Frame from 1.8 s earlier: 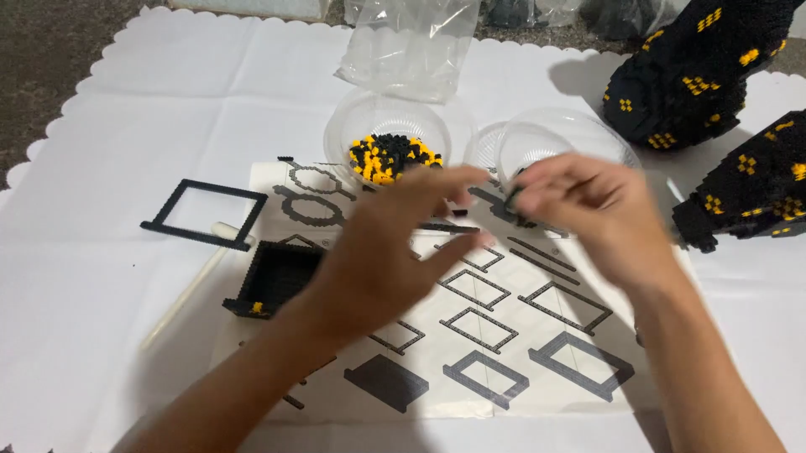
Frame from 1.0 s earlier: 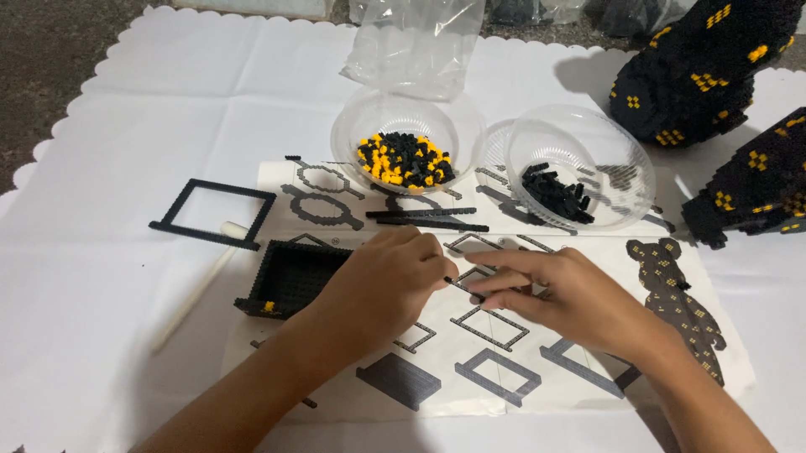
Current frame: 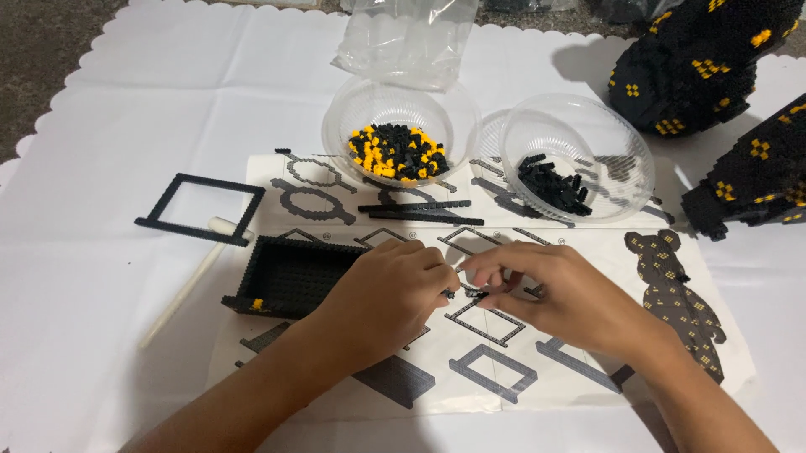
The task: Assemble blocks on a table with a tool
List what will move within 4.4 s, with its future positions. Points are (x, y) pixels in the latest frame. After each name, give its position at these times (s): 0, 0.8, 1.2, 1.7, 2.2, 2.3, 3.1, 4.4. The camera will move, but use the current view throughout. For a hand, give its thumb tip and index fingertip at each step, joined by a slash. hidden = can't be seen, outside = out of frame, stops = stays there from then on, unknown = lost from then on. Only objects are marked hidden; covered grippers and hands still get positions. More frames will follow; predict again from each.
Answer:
black block strip: (476, 293) (459, 281) (454, 283) (458, 273) (457, 269) (456, 268) (459, 270) (468, 267)
left hand: (444, 297)/(446, 291) (438, 289)/(441, 284) (441, 279)/(445, 268) (448, 273)/(450, 264) (452, 272)/(460, 264) (451, 272)/(457, 263) (450, 275)/(456, 266) (461, 275)/(464, 261)
right hand: (480, 303)/(464, 279) (472, 288)/(454, 264) (473, 292)/(456, 266) (478, 288)/(473, 239) (478, 283)/(477, 236) (478, 283)/(476, 238) (478, 283)/(476, 239) (487, 280)/(484, 236)

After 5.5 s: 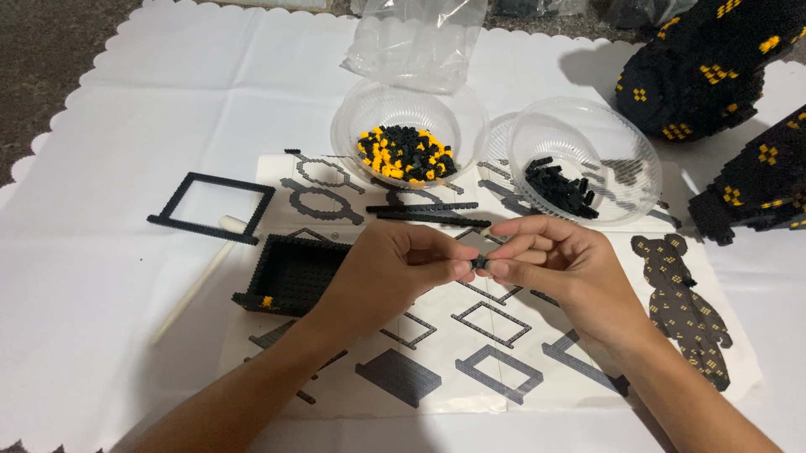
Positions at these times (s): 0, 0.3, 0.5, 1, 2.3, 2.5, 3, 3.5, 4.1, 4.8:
black block strip: (480, 263) (480, 262) (479, 261) (481, 259) (476, 264) (480, 267) (486, 269) (453, 288) (470, 281) (480, 292)
left hand: (467, 268)/(476, 257) (469, 267)/(475, 257) (468, 270)/(476, 257) (465, 266)/(472, 249) (462, 267)/(472, 260) (467, 271)/(475, 260) (470, 279)/(479, 262) (429, 137)/(435, 132) (432, 125)/(441, 120) (475, 269)/(487, 243)
right hand: (493, 276)/(495, 235) (492, 273)/(494, 236) (494, 274)/(495, 234) (496, 270)/(498, 232) (485, 275)/(490, 238) (488, 277)/(492, 238) (492, 280)/(493, 238) (476, 294)/(463, 271) (491, 283)/(478, 270) (477, 277)/(476, 243)

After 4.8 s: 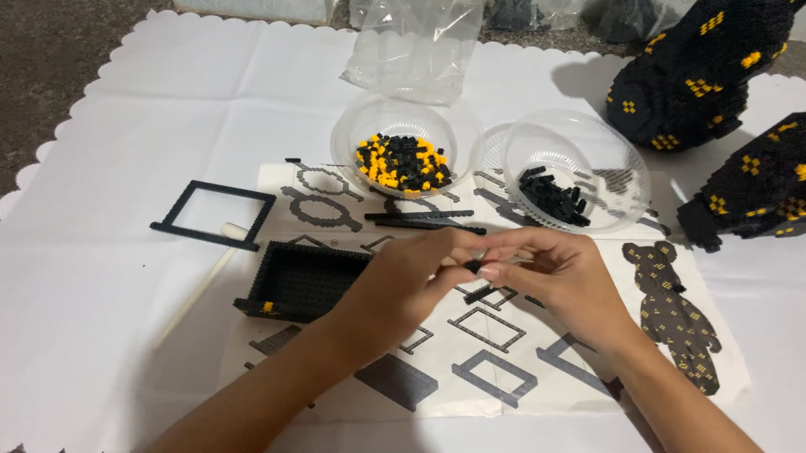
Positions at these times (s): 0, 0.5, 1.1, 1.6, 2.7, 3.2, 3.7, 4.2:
black block strip: (479, 293) (479, 293) (504, 310) (505, 293) (469, 301) (468, 299) (470, 299) (472, 294)
left hand: (477, 272)/(489, 246) (455, 266)/(456, 261) (440, 286)/(435, 299) (435, 289)/(440, 298) (456, 291)/(453, 290) (446, 297)/(454, 300) (438, 300)/(455, 302) (451, 296)/(453, 298)
right hand: (478, 279)/(477, 246) (468, 167)/(469, 152) (518, 315)/(498, 294) (521, 297)/(504, 277) (490, 313)/(474, 290) (481, 308)/(473, 288) stops

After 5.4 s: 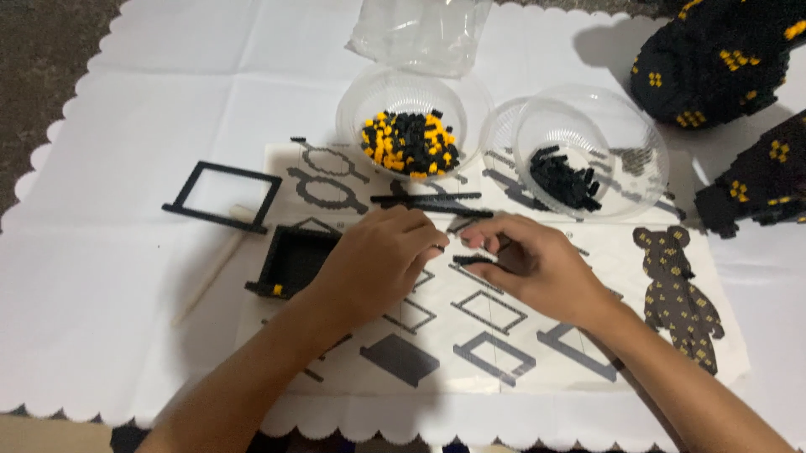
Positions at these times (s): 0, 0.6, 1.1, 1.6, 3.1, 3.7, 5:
black block strip: (474, 260) (470, 254) (469, 253) (462, 257) (462, 260) (464, 262) (449, 276)
small white mallet: (214, 269) (214, 269) (214, 269) (214, 269) (214, 269) (214, 269) (418, 282)
left hand: (436, 246)/(436, 247) (437, 255)/(442, 261) (432, 259)/(445, 252) (435, 257)/(446, 249) (427, 265)/(443, 257) (426, 265)/(440, 260) (399, 314)/(413, 256)

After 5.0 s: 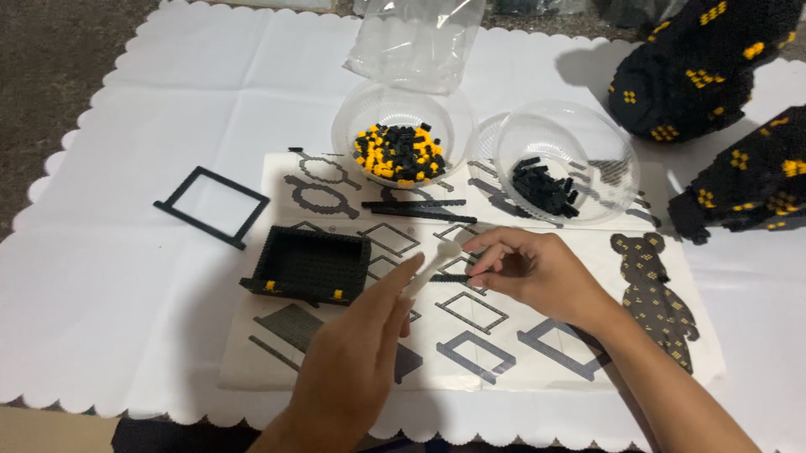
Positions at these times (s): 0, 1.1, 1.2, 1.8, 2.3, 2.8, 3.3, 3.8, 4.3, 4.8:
black block strip: (450, 278) (466, 281) (457, 283) (467, 283) (466, 283) (461, 281) (462, 282) (468, 284) (469, 284) (468, 268)
small white mallet: (421, 278) (465, 269) (462, 285) (452, 278) (467, 270) (463, 277) (453, 259) (449, 286) (464, 272) (420, 249)
left hand: (403, 307)/(416, 255) (421, 314)/(453, 265) (410, 328)/(450, 278) (415, 321)/(444, 273) (422, 315)/(459, 268) (418, 321)/(459, 273) (421, 304)/(446, 252) (412, 328)/(447, 273) (434, 311)/(465, 261) (380, 297)/(412, 250)
right hand: (475, 279)/(463, 251) (478, 283)/(469, 255) (481, 284)/(469, 250) (484, 286)/(469, 244) (483, 285)/(469, 241) (485, 285)/(470, 242) (485, 286)/(471, 247) (486, 286)/(473, 248) (487, 286)/(474, 249) (497, 278)/(483, 238)

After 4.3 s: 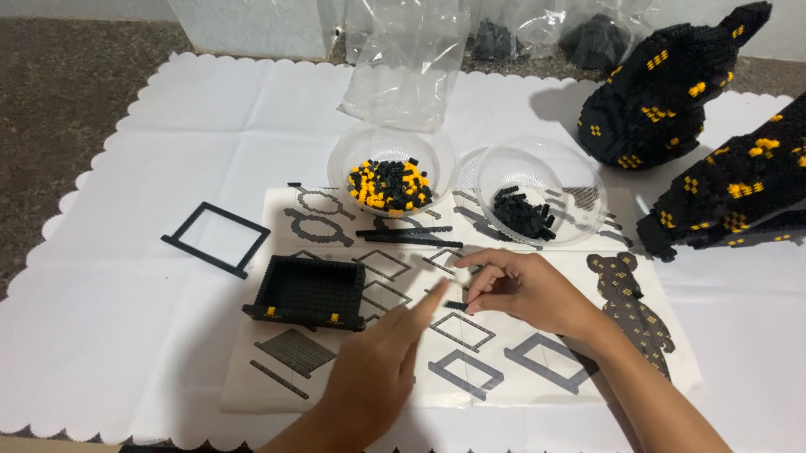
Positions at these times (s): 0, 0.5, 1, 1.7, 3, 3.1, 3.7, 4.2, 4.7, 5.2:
black block strip: (452, 305) (450, 289) (453, 304) (451, 279) (468, 258) (467, 259) (468, 259) (468, 259) (469, 261) (474, 269)
small white mallet: (443, 292) (403, 272) (297, 287) (271, 283) (224, 287) stops
black block box with yellow studs: (309, 292) (309, 292) (309, 292) (297, 292) (277, 285) stops
left hand: (417, 329)/(443, 281) (367, 319)/(395, 273) (289, 297)/(300, 280) (263, 276)/(278, 253) (439, 257)/(449, 244) stops
right hand: (469, 306)/(455, 271) (477, 297)/(463, 260) (492, 276)/(482, 240) (476, 287)/(463, 263) (492, 276)/(486, 237) (490, 275)/(485, 238) (492, 273)/(487, 235) (492, 274)/(489, 237) (491, 276)/(488, 241) (473, 282)/(466, 256)

